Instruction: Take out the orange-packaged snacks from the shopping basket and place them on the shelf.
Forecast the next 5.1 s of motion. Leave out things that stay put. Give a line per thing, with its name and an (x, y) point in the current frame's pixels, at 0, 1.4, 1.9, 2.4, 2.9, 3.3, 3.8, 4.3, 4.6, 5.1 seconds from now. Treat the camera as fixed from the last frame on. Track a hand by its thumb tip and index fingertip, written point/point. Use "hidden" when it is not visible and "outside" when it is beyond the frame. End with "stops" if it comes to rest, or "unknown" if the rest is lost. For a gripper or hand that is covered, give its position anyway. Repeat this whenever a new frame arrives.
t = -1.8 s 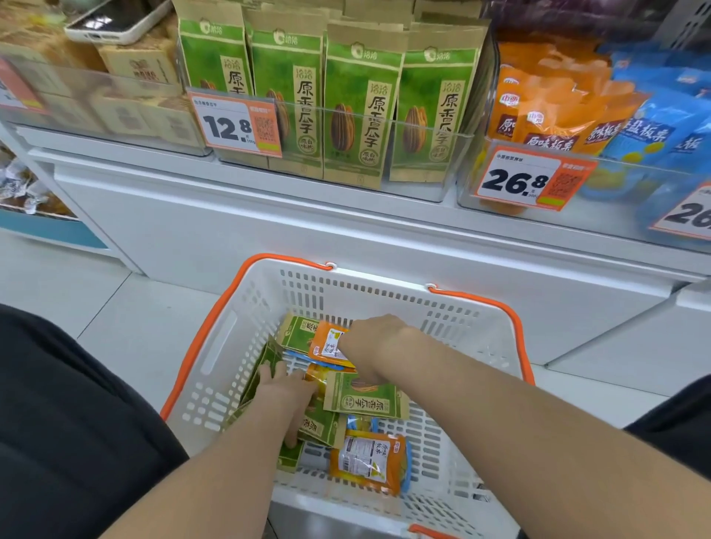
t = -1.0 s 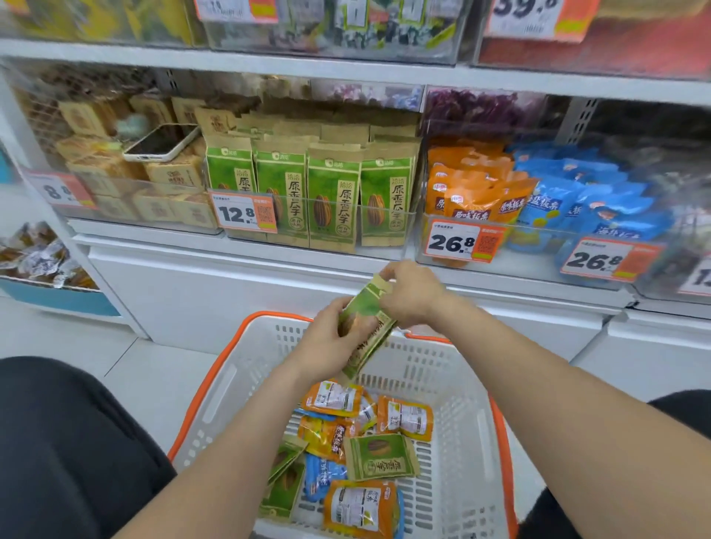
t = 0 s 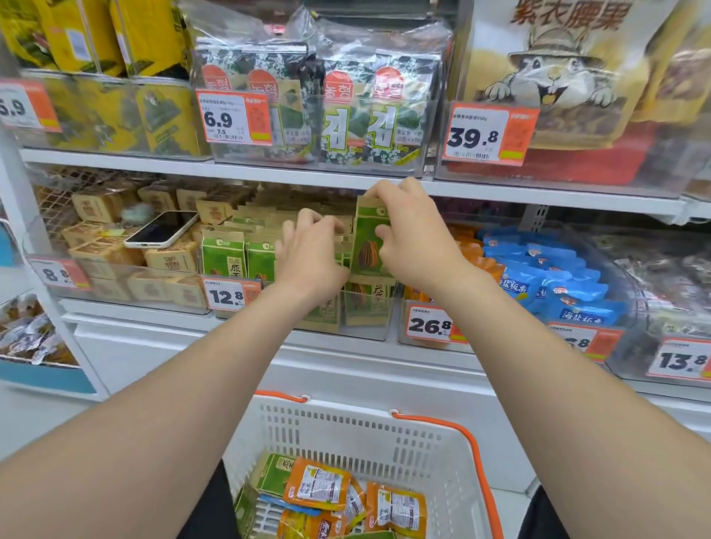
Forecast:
green sunflower seed packet: (372, 239) (356, 276) (366, 291) stops
green sunflower seed packet: (372, 536) (372, 536) (372, 536) (372, 536) outside outside (398, 432) (363, 335) (357, 294) (371, 222)
left hand: (344, 267)/(344, 230) (325, 276)/(335, 269) (339, 423)/(342, 412) (338, 528)/(341, 532) outside (363, 513)/(360, 532) (357, 416)/(372, 439) (325, 302)/(360, 310) (324, 263)/(357, 277) (324, 264)/(338, 253)
right hand: (386, 234)/(365, 205) (371, 268)/(368, 240) (387, 415)/(381, 409) (423, 484)/(412, 486) (414, 474)/(405, 475) (422, 474)/(405, 471) (403, 435)/(420, 406) (362, 311)/(378, 295) (357, 276)/(366, 271) (384, 234)/(398, 198)

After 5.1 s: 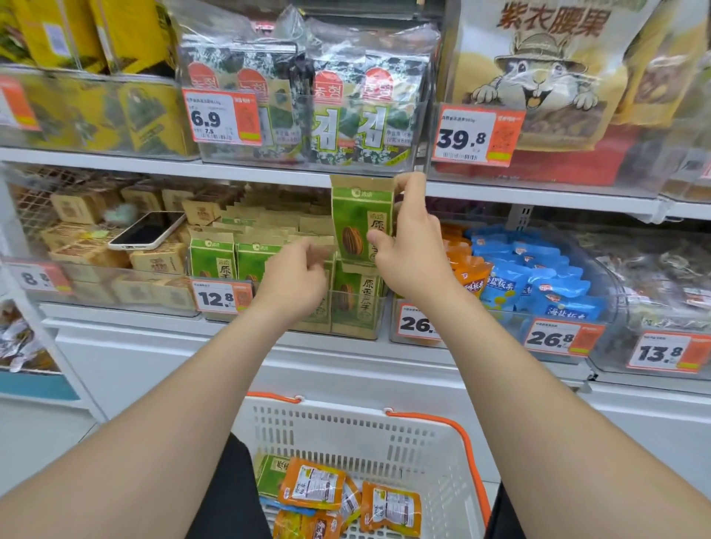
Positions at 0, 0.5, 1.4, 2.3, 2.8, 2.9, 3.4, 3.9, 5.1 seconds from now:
green sunflower seed packet: (362, 222) (351, 271) (354, 287) (354, 296) stops
green sunflower seed packet: outside outside outside outside outside outside outside outside (314, 306)
left hand: (315, 264)/(330, 253) (313, 288)/(330, 281) (320, 289)/(329, 272) (312, 349)/(313, 346) (272, 523)/(272, 523) outside outside outside (296, 290)/(320, 292)
right hand: (376, 235)/(389, 198) (358, 250)/(358, 220) (364, 279)/(360, 253) (363, 351)/(356, 344) (355, 534)/outside outside outside (347, 527)/(340, 538) (330, 279)/(340, 305)

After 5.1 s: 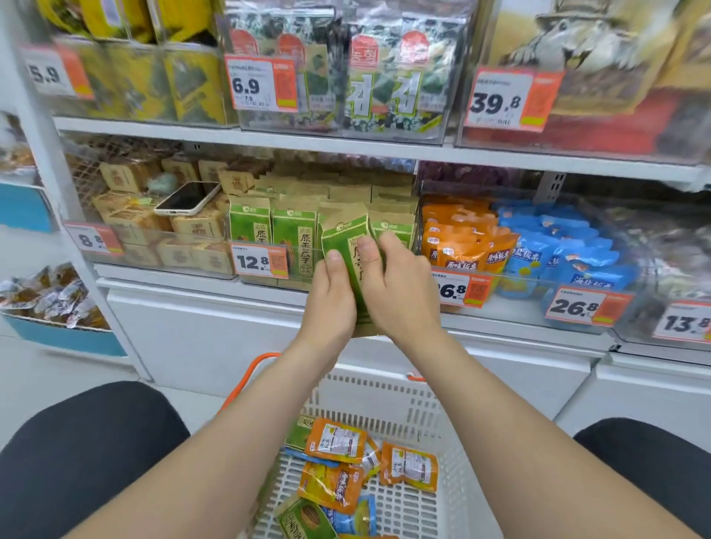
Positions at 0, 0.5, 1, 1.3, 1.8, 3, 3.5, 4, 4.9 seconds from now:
green sunflower seed packet: (349, 261) (359, 194) (347, 202) (347, 202) (341, 218) (345, 241) (328, 255) stops
green sunflower seed packet: (300, 432) (300, 432) (300, 432) (300, 432) (300, 432) (300, 432) (300, 432) (300, 432) (312, 448)
left hand: (331, 249)/(351, 254) (331, 177)/(344, 194) (317, 228)/(326, 207) (325, 233)/(323, 203) (310, 220)/(317, 211) (312, 221)/(318, 208) (343, 371)/(336, 364) (313, 352)/(318, 360) (308, 351)/(322, 357)
right hand: (364, 237)/(372, 263) (365, 179)/(373, 166) (357, 203)/(363, 186) (355, 210)/(358, 180) (350, 192)/(345, 179) (354, 236)/(365, 210) (381, 380)/(376, 383) (321, 421)/(308, 412) (323, 461)/(306, 437)

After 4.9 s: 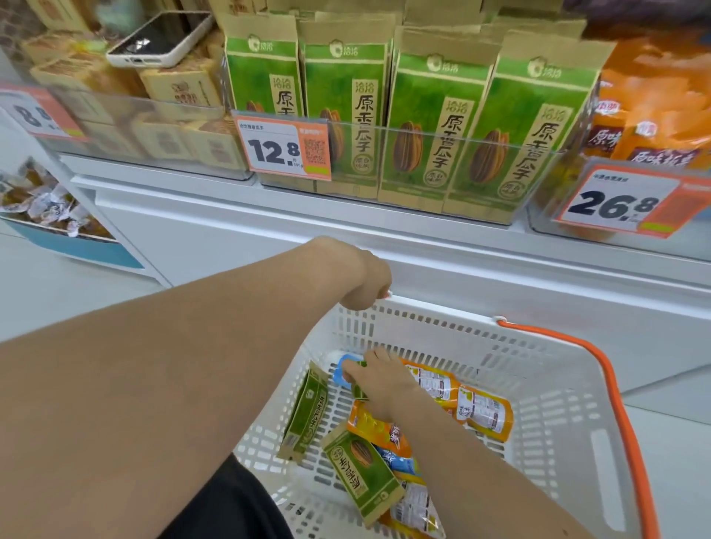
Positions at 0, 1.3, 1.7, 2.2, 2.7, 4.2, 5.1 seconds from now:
green sunflower seed packet: (360, 383) (443, 3) outside (345, 43) (324, 101) (350, 122) (350, 122)
left hand: (358, 283)/(376, 288) outside/(447, 51) outside/(309, 11) (314, 153)/(298, 108) (318, 150)/(286, 95) (378, 328)/(364, 311) (333, 294)/(332, 291)
right hand: (372, 399)/(353, 372) outside outside (375, 3)/outside (341, 58)/(319, 26) (409, 327)/(413, 327) (326, 396)/(325, 399)

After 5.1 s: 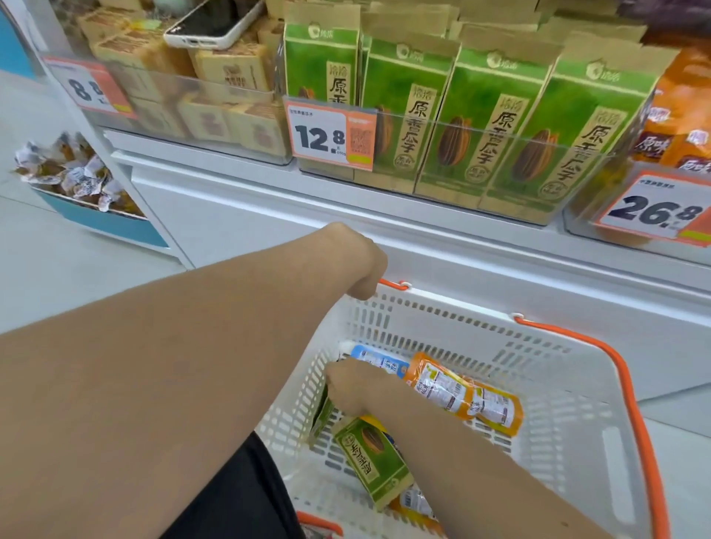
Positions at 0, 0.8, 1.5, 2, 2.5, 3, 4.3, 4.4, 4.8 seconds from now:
green sunflower seed packet: (323, 409) (363, 347) (492, 138) (414, 14) outside (310, 39) (319, 79) stops
left hand: (360, 283)/(357, 281) (387, 292)/(360, 269) (442, 44)/(432, 95) outside (311, 146)/(279, 91) (320, 156)/(270, 63) (390, 299)/(376, 297) (392, 310)/(378, 302) (396, 329)/(390, 322)
right hand: (342, 383)/(341, 386) (383, 337)/(383, 324) (489, 78)/(525, 55) outside outside (342, 2)/outside (440, 295)/(460, 292) (441, 316)/(452, 317) (423, 395)/(423, 397)

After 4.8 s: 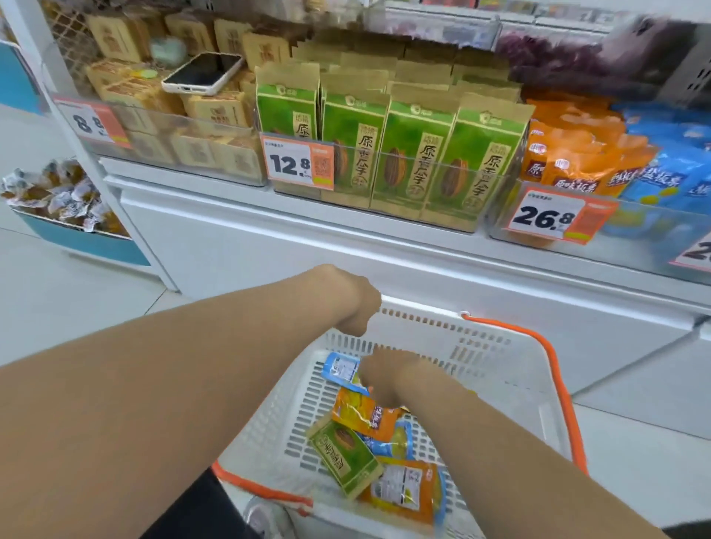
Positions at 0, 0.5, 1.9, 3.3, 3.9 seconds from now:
green sunflower seed packet: (344, 456) (335, 447) (456, 190) outside (365, 19)
left hand: (358, 322)/(354, 319) (366, 326)/(367, 320) (418, 161)/(424, 151) (322, 80)/(330, 75) (311, 66)/(329, 54)
right hand: (386, 385)/(385, 387) (336, 485)/(340, 460) (438, 122)/(455, 157) (423, 50)/(445, 26) (397, 82)/(394, 50)

